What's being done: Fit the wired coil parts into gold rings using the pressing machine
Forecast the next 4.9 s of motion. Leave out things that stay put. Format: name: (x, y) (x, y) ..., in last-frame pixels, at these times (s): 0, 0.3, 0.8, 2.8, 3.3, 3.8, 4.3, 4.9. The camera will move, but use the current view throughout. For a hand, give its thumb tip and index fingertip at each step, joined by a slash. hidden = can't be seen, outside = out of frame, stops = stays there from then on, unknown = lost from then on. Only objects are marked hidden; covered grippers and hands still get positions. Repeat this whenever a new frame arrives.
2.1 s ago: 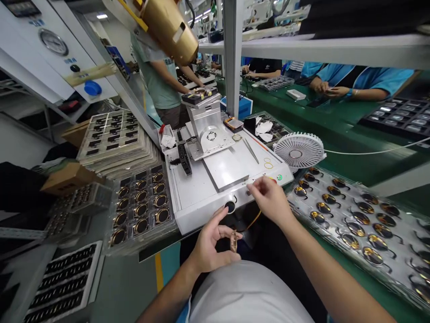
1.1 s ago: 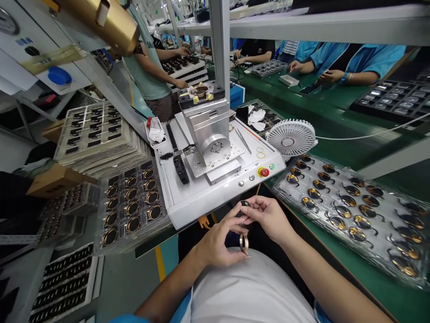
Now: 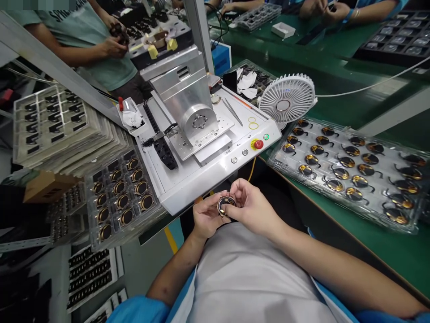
gold ring: (159, 38) (159, 38) (159, 38) (159, 38) (159, 38) (159, 38) (155, 37) (260, 85)
gold ring: hidden hidden hidden hidden (137, 171) (136, 159) (118, 132) (164, 55)
left hand: (229, 221)/(217, 197) (228, 221)/(215, 197) (227, 218)/(216, 198) (230, 194)/(226, 189) (134, 175)/(138, 171) (130, 167)/(134, 168) (105, 135)/(106, 146) (153, 30)/(163, 49)

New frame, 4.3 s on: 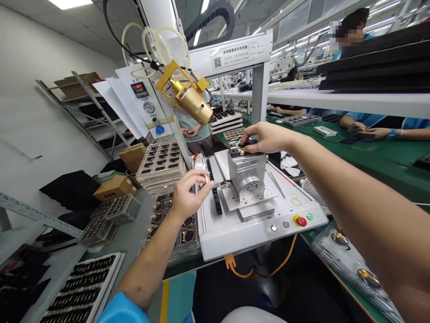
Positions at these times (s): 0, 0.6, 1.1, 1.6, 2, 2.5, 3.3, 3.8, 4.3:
gold ring: (246, 144) (309, 183) (310, 241) (313, 246) (280, 272) (269, 271) (271, 276) (264, 267) (263, 283)
gold ring: (208, 179) (243, 146) (242, 149) (235, 136) stops
black wired coil part: (340, 239) (340, 239) (340, 239) (340, 239) (340, 239) (334, 238) (318, 246) (272, 247) (252, 238)
left hand: (210, 183)/(208, 188) (248, 143)/(248, 148) (252, 166)/(248, 151) (268, 260)/(269, 254) (276, 278)/(277, 259) (269, 281)/(267, 261) (277, 288)/(273, 263) (265, 277)/(268, 247) (275, 307)/(252, 240)
right hand: (243, 149)/(242, 146) (310, 188)/(312, 180) (308, 241)/(311, 221) (305, 247)/(305, 224) (274, 296)/(277, 255) (338, 240)/(337, 242) (319, 241)/(309, 234) (278, 222)/(282, 227) (268, 227)/(271, 231)

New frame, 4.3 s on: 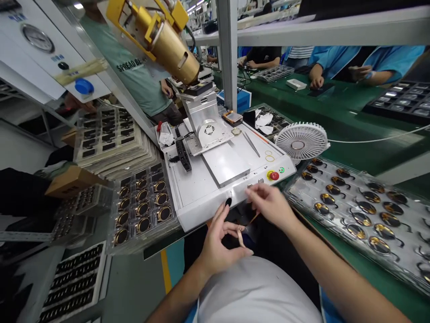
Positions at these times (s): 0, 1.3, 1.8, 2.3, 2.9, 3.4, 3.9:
gold ring: (241, 239) (239, 222) (242, 228) (242, 229) (238, 227) (235, 223) (236, 217)
black wired coil part: (228, 203) (252, 222) (245, 226) (244, 229) (240, 225) (235, 224) (235, 217)
left hand: (251, 255)/(229, 204) (242, 237)/(237, 211) (248, 247)/(235, 216) (246, 247)/(235, 217) (244, 241)/(233, 216) (243, 237)/(231, 207) (245, 229)/(230, 201)
right hand: (243, 188)/(246, 192) (245, 222)/(253, 225) (241, 229)/(252, 223) (239, 231)/(251, 223) (232, 225)/(245, 229) (244, 161)/(255, 167) (245, 172)/(254, 177)

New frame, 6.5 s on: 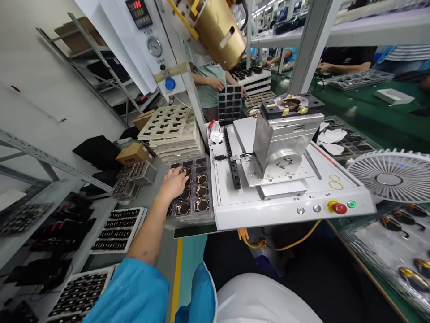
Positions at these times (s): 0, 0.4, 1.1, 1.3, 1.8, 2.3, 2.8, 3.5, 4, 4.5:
gold ring: (291, 103) (291, 103) (316, 72) (372, 84) (359, 220) (341, 224) (310, 259) (291, 253) (317, 270) (288, 247)
gold ring: (183, 173) (184, 169) (246, 136) (286, 93) (286, 104) (282, 90) stops
black wired coil part: (391, 224) (391, 224) (391, 224) (391, 224) (391, 224) (391, 224) (391, 224) (398, 218) (335, 253) (297, 228)
left hand: (189, 177)/(190, 175) (190, 171)/(187, 178) (253, 144)/(251, 133) (295, 101)/(286, 110) (294, 124)/(293, 108) (287, 223)/(293, 208) (299, 266)/(298, 242) (288, 263)/(284, 243) (310, 283)/(314, 241) (285, 254)/(286, 222)

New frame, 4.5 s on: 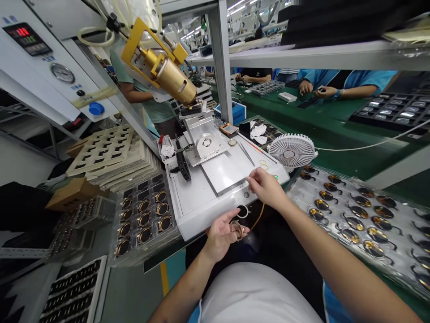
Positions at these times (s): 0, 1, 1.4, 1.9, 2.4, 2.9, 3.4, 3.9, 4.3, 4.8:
gold ring: (236, 231) (249, 250) (239, 239) (235, 234) (237, 236) (237, 236) (227, 224) (233, 227) (232, 226) (286, 218)
black wired coil part: (243, 212) (246, 213) (248, 219) (236, 232) (239, 233) (238, 233) (226, 222) (231, 227) (231, 226) (287, 217)
left hand: (236, 238)/(239, 210) (257, 269)/(249, 224) (245, 256)/(237, 222) (242, 253)/(233, 222) (244, 254)/(232, 224) (243, 252)/(232, 225) (229, 230)/(225, 214) (241, 238)/(226, 210) (240, 236)/(228, 212) (246, 239)/(239, 218)
right hand: (246, 180)/(248, 182) (241, 217)/(242, 216) (243, 218)/(248, 221) (234, 235)/(245, 231) (237, 237)/(245, 227) (230, 234)/(243, 234) (231, 191)/(241, 194) (232, 213)/(243, 215) (234, 227)/(241, 231) (288, 220)/(295, 225)

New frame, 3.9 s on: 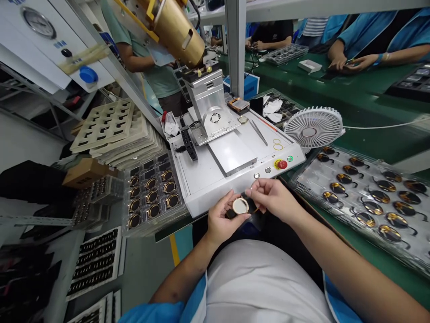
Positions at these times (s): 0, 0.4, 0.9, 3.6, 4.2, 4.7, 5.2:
gold ring: (241, 206) (240, 206) (299, 199) hidden hidden hidden hidden
gold ring: (201, 70) (201, 70) (201, 70) (201, 70) (214, 77) (262, 60) (292, 174)
gold ring: hidden hidden hidden (145, 178) (171, 138) (211, 79) (214, 83)
black wired coil part: (241, 206) (240, 206) (299, 199) hidden hidden hidden hidden
left hand: (249, 217)/(234, 190) (248, 215)/(236, 192) (253, 218)/(248, 198) (146, 186)/(145, 189) (179, 151)/(169, 134) (222, 78)/(214, 90) (226, 97)/(222, 86)
right hand: (242, 192)/(253, 195) (242, 206)/(250, 210) (302, 201)/(308, 207) unknown

